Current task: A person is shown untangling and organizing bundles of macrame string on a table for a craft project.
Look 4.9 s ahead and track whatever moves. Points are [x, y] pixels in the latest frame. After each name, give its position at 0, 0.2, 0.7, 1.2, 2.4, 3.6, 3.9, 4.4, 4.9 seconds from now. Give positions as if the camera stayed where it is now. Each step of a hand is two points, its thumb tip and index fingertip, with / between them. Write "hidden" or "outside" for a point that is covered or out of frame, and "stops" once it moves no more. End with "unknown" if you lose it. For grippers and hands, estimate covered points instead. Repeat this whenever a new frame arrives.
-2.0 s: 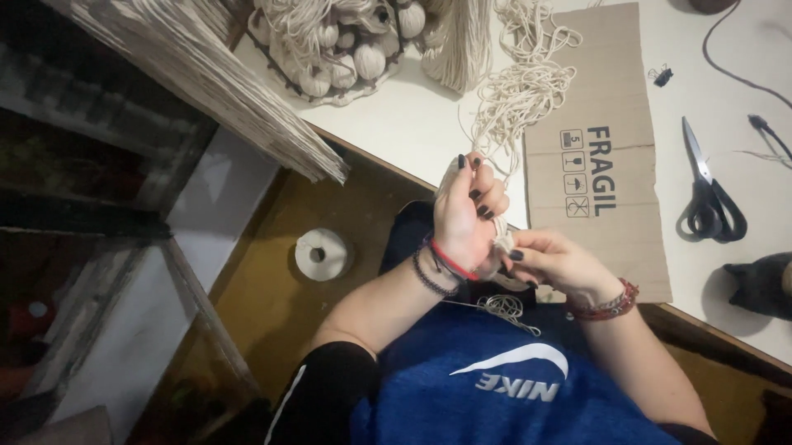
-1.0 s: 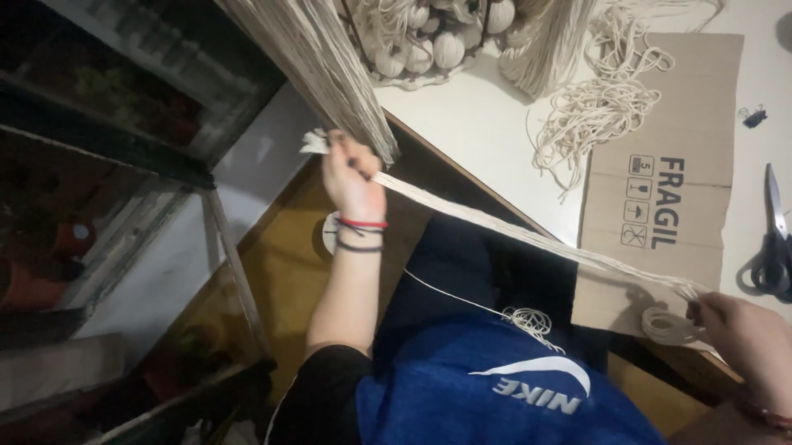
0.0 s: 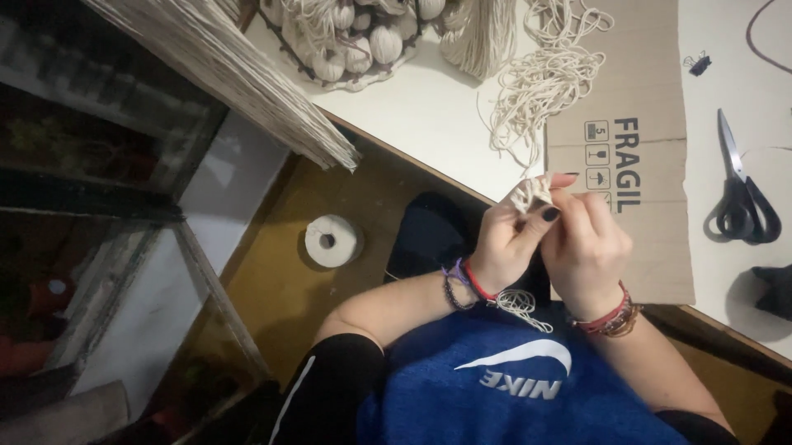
straight bundle of cream cords: [535, 198] [533, 201] [519, 173] [534, 173] [411, 252] [292, 7] [231, 16] [255, 25] [260, 27]
left hand: [556, 201]/[568, 187] [557, 190]/[572, 189] [346, 139]/[362, 129] [324, 166]/[329, 174] [372, 235]/[413, 217] outside outside [199, 66]/[180, 36] [208, 54]/[175, 10]
right hand: [560, 202]/[550, 197] [562, 201]/[552, 202] [655, 192]/[662, 186] [714, 159]/[715, 163] [383, 252]/[366, 247] outside outside outside outside

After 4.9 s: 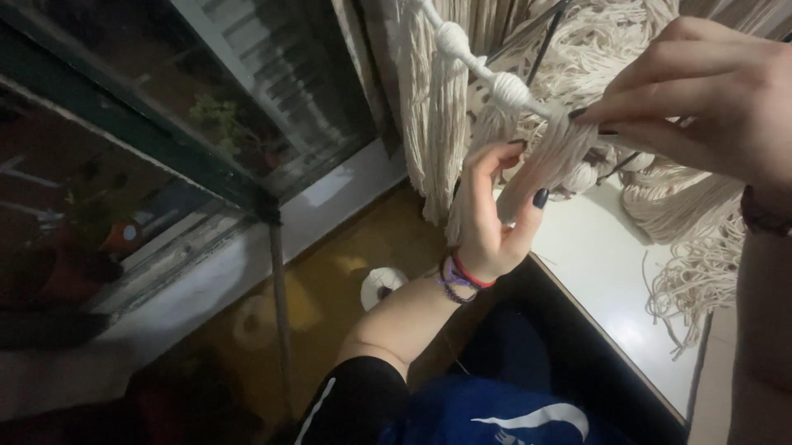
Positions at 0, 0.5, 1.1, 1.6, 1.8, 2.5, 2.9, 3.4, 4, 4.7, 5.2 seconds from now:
straight bundle of cream cords: [544, 167] [553, 146] [526, 171] [518, 183] [524, 202] stops
loose bunch of cream cords: [741, 200] [741, 200] [741, 200] [741, 200] [741, 200] [741, 200] [741, 200] [741, 200] [749, 222] outside outside
tangled pile of cream string: [695, 274] [695, 274] [695, 274] [695, 274] [695, 274] [695, 274] [745, 274] outside [746, 301] stops
left hand: [534, 196]/[517, 148] [594, 169]/[575, 125] [517, 220]/[500, 239] [483, 279]/[463, 266] [498, 240]/[490, 214] [707, 356]/[728, 349] [753, 303]/[771, 267] outside [769, 193]/[773, 180] outside outside
right hand: [598, 135]/[583, 118] [566, 123]/[572, 112] [562, 127]/[570, 113] [563, 124]/[573, 110] [594, 124]/[595, 102] [739, 426]/[750, 398] outside outside/[791, 423] [715, 434]/[732, 407] [715, 435]/[732, 405] [736, 433]/[747, 404]

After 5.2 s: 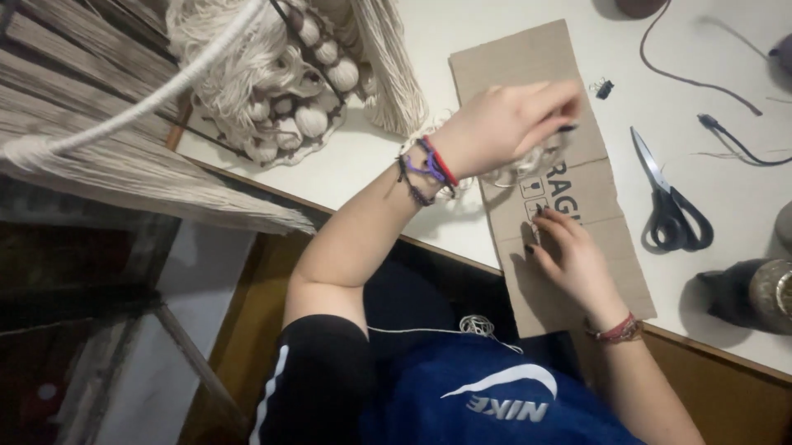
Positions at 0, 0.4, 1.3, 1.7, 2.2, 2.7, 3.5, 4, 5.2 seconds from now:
loose bunch of cream cords: [526, 163] [505, 178] [497, 191] [482, 226] [490, 213] [495, 227] [497, 224] [504, 221] [505, 218]
tangled pile of cream string: [433, 155] [453, 158] [430, 156] stops
left hand: [565, 122]/[564, 114] [450, 155]/[460, 139] [508, 191]/[514, 174] [484, 217]/[488, 200] [477, 191]/[477, 162] [504, 217]/[510, 229] [499, 215]/[504, 219] [506, 220]/[507, 211] [508, 208]/[514, 202]
right hand: [535, 249]/[536, 219] [534, 253]/[537, 230] [511, 206]/[509, 185] [488, 232]/[487, 217] [499, 224]/[497, 228] [504, 224]/[495, 234] [509, 220]/[500, 222] [517, 218]/[509, 224] [511, 221]/[504, 222]

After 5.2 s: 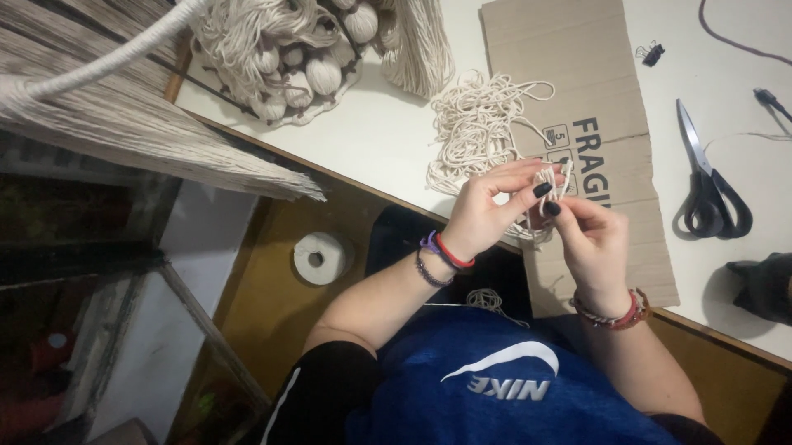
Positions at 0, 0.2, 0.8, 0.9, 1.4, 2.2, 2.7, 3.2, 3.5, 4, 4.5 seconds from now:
loose bunch of cream cords: [548, 198] [546, 197] [544, 195] [545, 195] [545, 196] [539, 213] [557, 175] [553, 172] [574, 172] [593, 167] [573, 176]
left hand: [551, 187]/[556, 180] [552, 185]/[559, 176] [550, 168]/[549, 164] [549, 170]/[549, 167] [550, 172]/[557, 174] [544, 167]/[554, 192] [577, 130]/[597, 152] [565, 131]/[591, 99] [533, 170]/[551, 161] [570, 184]/[590, 142] [429, 125]/[438, 125]
right hand: [548, 200]/[539, 201] [547, 203]/[542, 200] [552, 195]/[546, 189] [544, 198]/[539, 193] [545, 198]/[538, 213] [544, 194]/[536, 197] [563, 152]/[583, 178] [594, 147]/[568, 156] [636, 137]/[607, 148] [666, 130]/[632, 143] [777, 169]/[752, 174]

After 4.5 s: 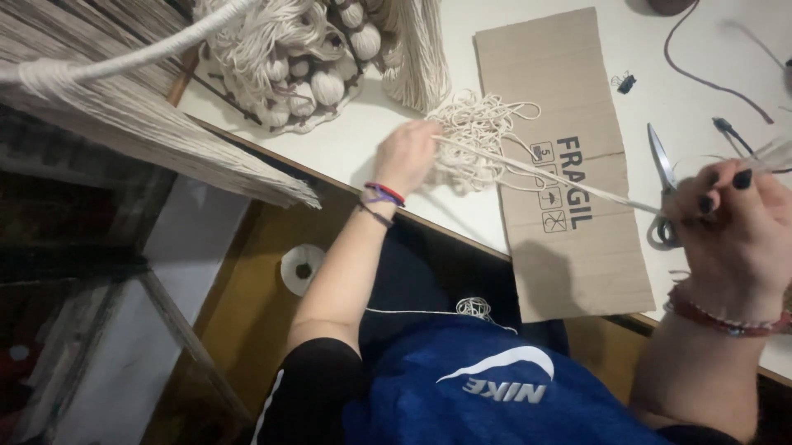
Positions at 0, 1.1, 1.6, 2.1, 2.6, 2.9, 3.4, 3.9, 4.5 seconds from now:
loose bunch of cream cords: [563, 183] [545, 209] [554, 189] [605, 225] [553, 204] [524, 202] [545, 203] [563, 198] [566, 211]
left hand: [429, 135]/[437, 136] [516, 183]/[526, 180] [443, 151]/[454, 150] [545, 218]/[560, 204] [435, 158]/[449, 167] [521, 173]/[519, 190] [458, 155]/[468, 174] [424, 148]/[437, 153] [452, 144]/[460, 149]
right hand: [739, 175]/[719, 180] [584, 218]/[566, 228] [645, 226]/[629, 242] [690, 243]/[671, 251] [640, 232]/[631, 235] [554, 214]/[536, 225] [594, 232]/[575, 241] [649, 220]/[631, 220] [619, 211]/[608, 207]

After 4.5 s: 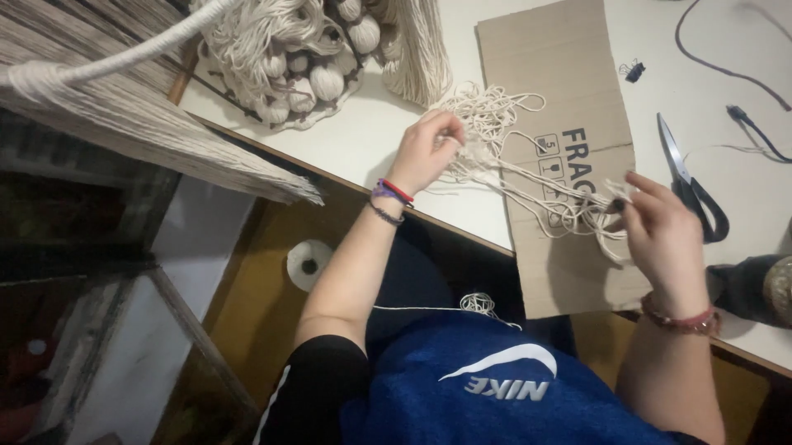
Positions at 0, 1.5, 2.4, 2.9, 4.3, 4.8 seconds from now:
loose bunch of cream cords: [569, 204] [570, 204] [552, 200] [563, 215] [565, 205] [574, 206]
left hand: [451, 138]/[460, 142] [524, 179]/[541, 173] [459, 139]/[464, 136] [545, 210]/[548, 202] [452, 163]/[437, 170] [520, 200]/[530, 180]
right hand: [624, 203]/[613, 199] [617, 211]/[603, 236] [614, 212]/[601, 228] [615, 208]/[602, 229] [675, 207]/[654, 230] [683, 199]/[661, 223]

